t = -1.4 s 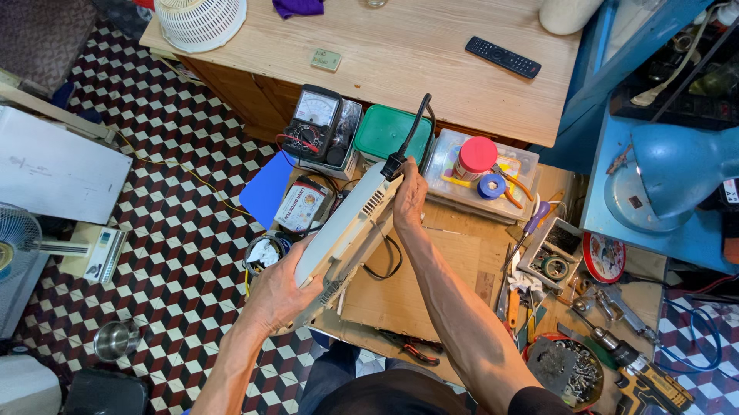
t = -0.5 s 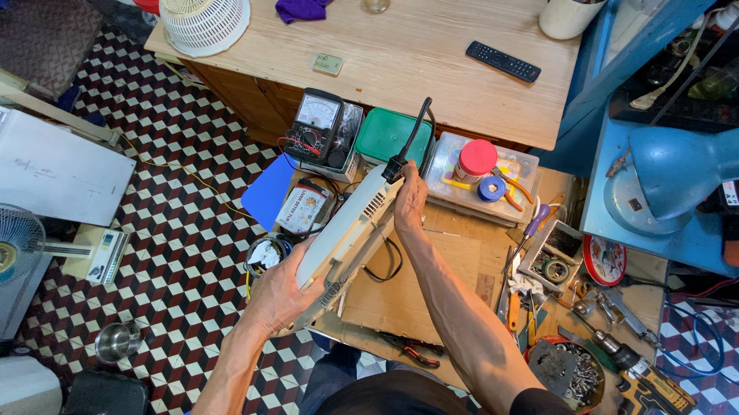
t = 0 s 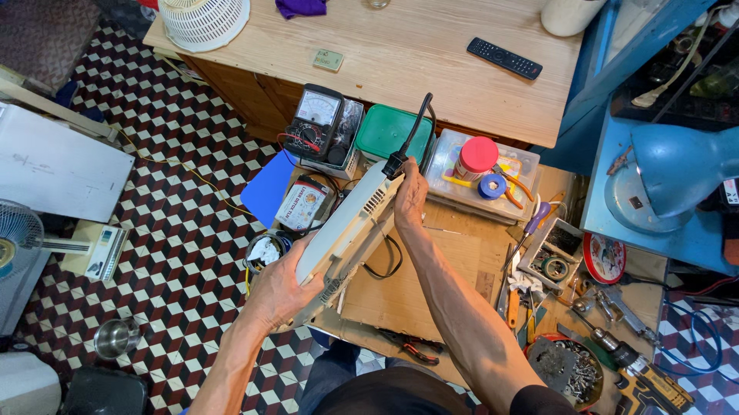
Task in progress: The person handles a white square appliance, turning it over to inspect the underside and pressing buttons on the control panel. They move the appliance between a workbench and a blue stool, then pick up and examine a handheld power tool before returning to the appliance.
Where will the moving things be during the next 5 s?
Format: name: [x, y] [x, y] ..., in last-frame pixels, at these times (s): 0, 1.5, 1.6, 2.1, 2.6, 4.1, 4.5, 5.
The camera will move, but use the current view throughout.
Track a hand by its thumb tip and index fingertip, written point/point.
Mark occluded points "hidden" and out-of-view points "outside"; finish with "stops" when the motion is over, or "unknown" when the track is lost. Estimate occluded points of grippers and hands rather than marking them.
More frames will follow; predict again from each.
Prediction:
white square induction cooktop: [344, 243] [347, 239] [345, 239] [354, 232] [354, 231] [331, 242] [342, 240] [346, 240]
left hand: [320, 276]/[316, 233] [320, 272]/[315, 230] [319, 272]/[316, 229] [318, 273]/[315, 230] [320, 274]/[315, 231] [312, 273]/[300, 234] [326, 279]/[312, 235] [330, 281]/[318, 237]
right hand: [412, 161]/[395, 173] [422, 162]/[399, 165] [421, 162]/[398, 165] [420, 177]/[401, 178] [419, 185]/[397, 176] [384, 186]/[375, 180] [398, 178]/[369, 174] [400, 179]/[370, 175]

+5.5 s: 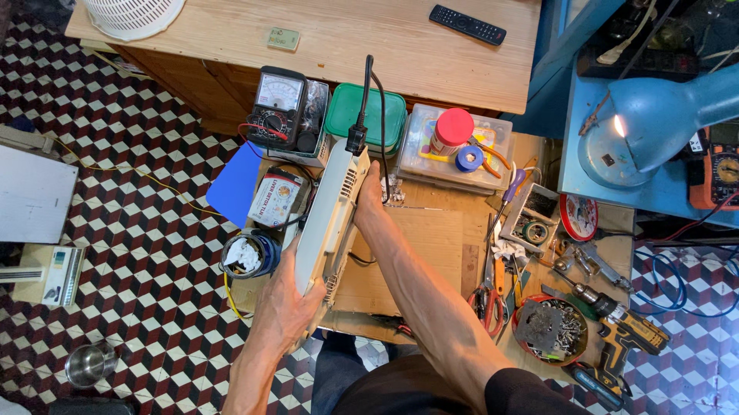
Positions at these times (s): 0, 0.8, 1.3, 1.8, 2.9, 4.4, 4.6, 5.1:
white square induction cooktop: [329, 232] [355, 249] [408, 272] [393, 276] [402, 282] stops
left hand: [319, 281]/[298, 234] [372, 311]/[339, 243] [355, 268]/[340, 248] [349, 256]/[333, 246] [346, 271]/[338, 249] [376, 297]/[381, 261] [364, 298]/[368, 262] [352, 294]/[356, 259]
right hand: [374, 162]/[345, 162] [370, 253]/[383, 223] [456, 272]/[459, 270] [427, 286]/[442, 282] [441, 298]/[447, 300] [426, 353]/[455, 340] [424, 349]/[452, 336] [408, 334]/[428, 314]

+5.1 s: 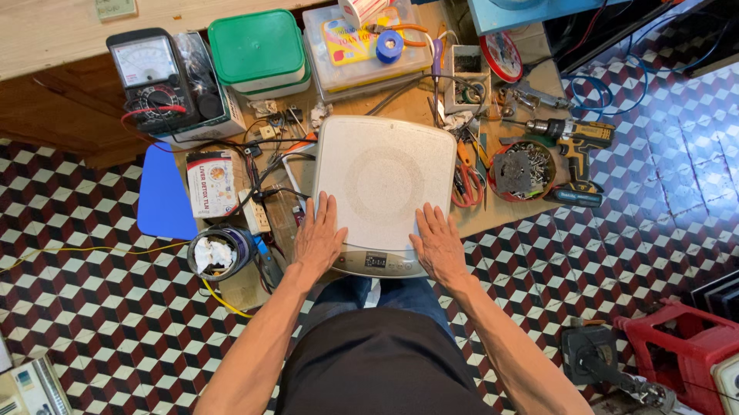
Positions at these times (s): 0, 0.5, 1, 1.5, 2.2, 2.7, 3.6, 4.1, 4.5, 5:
white square induction cooktop: [383, 196] [383, 196] [383, 196] [383, 196] [383, 196] [383, 196] [383, 196] [386, 200] [361, 193] [269, 172]
left hand: [344, 231]/[330, 197] [328, 272]/[318, 244] [330, 342]/[335, 346] [328, 382]/[341, 407] [356, 347]/[358, 355] [365, 349]/[361, 348] [330, 303]/[321, 285] [324, 267]/[312, 231] [302, 249]/[303, 225] [276, 200]/[242, 156]
right hand: [412, 238]/[420, 211] [446, 271]/[457, 247] [447, 319]/[450, 300] [445, 340]/[447, 323] [447, 341]/[449, 323] [446, 339]/[449, 323] [446, 290]/[447, 280] [442, 236]/[436, 238] [392, 254]/[406, 236] [267, 262]/[273, 220]

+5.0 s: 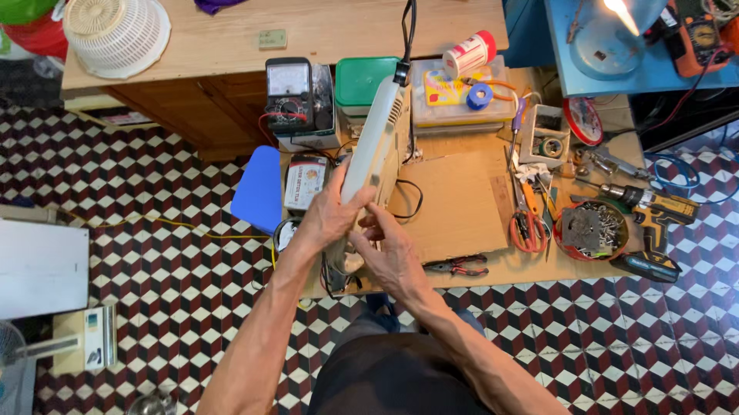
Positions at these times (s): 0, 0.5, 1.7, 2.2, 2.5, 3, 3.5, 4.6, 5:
white square induction cooktop: [369, 167] [376, 171] [386, 168] [385, 170] [385, 170] [384, 168] [393, 172] [393, 160] [397, 151]
left hand: [374, 186]/[352, 151] [355, 194]/[333, 161] [365, 192]/[337, 177] [364, 189]/[339, 176] [364, 188]/[338, 175] [365, 186]/[339, 173] [375, 188]/[347, 168] [377, 194]/[347, 171] [371, 191]/[344, 174]
right hand: [354, 235]/[365, 204] [450, 245]/[449, 224] [486, 268]/[473, 235] [488, 267]/[472, 235] [489, 268]/[472, 235] [490, 267]/[472, 235] [489, 268]/[473, 237] [409, 178]/[397, 155] [396, 191]/[395, 177]

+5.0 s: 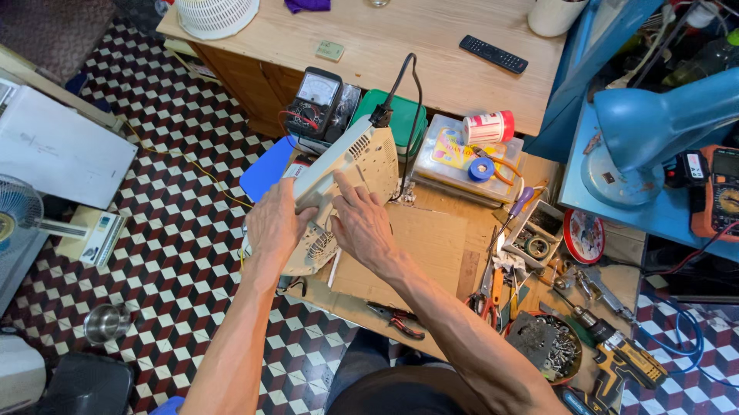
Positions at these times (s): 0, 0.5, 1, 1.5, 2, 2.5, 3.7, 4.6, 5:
white square induction cooktop: [343, 187] [331, 191] [335, 189] [340, 189] [341, 189] [339, 190] [404, 273] [414, 298] [241, 190]
left hand: [313, 212]/[292, 188] [313, 209]/[292, 186] [319, 213]/[296, 191] [321, 212]/[299, 190] [321, 212]/[300, 193] [321, 213]/[300, 194] [352, 236]/[351, 243] [303, 229]/[343, 228] [154, 175]/[216, 168]
right hand: [338, 222]/[341, 209] [348, 225]/[346, 215] [357, 232]/[352, 221] [358, 232]/[353, 222] [358, 232]/[354, 223] [358, 233]/[354, 224] [408, 286]/[420, 291] [442, 394]/[479, 358] [237, 271]/[272, 243]

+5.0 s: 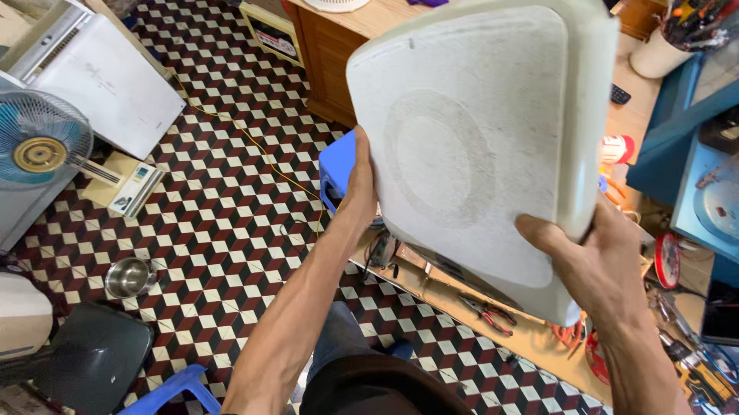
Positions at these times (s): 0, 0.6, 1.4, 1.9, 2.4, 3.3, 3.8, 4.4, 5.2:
white square induction cooktop: [476, 159] [264, 147] [275, 178] [307, 210] [305, 179] [303, 135] [317, 138] stops
blue plastic stool: [338, 167] [338, 167] [338, 167] [365, 157] [341, 145] [335, 92] hidden hidden hidden
left hand: [359, 130]/[384, 136] [212, 121]/[240, 132] [259, 130]/[269, 154] [343, 148]/[338, 151] [314, 136]/[315, 143] [281, 82]/[282, 104] [296, 91]/[295, 108] [283, 109]/[278, 116] [243, 193]/[244, 185]
right hand: [529, 230]/[541, 211] [263, 141]/[289, 132] [267, 153]/[297, 165] [277, 202]/[308, 220] unknown

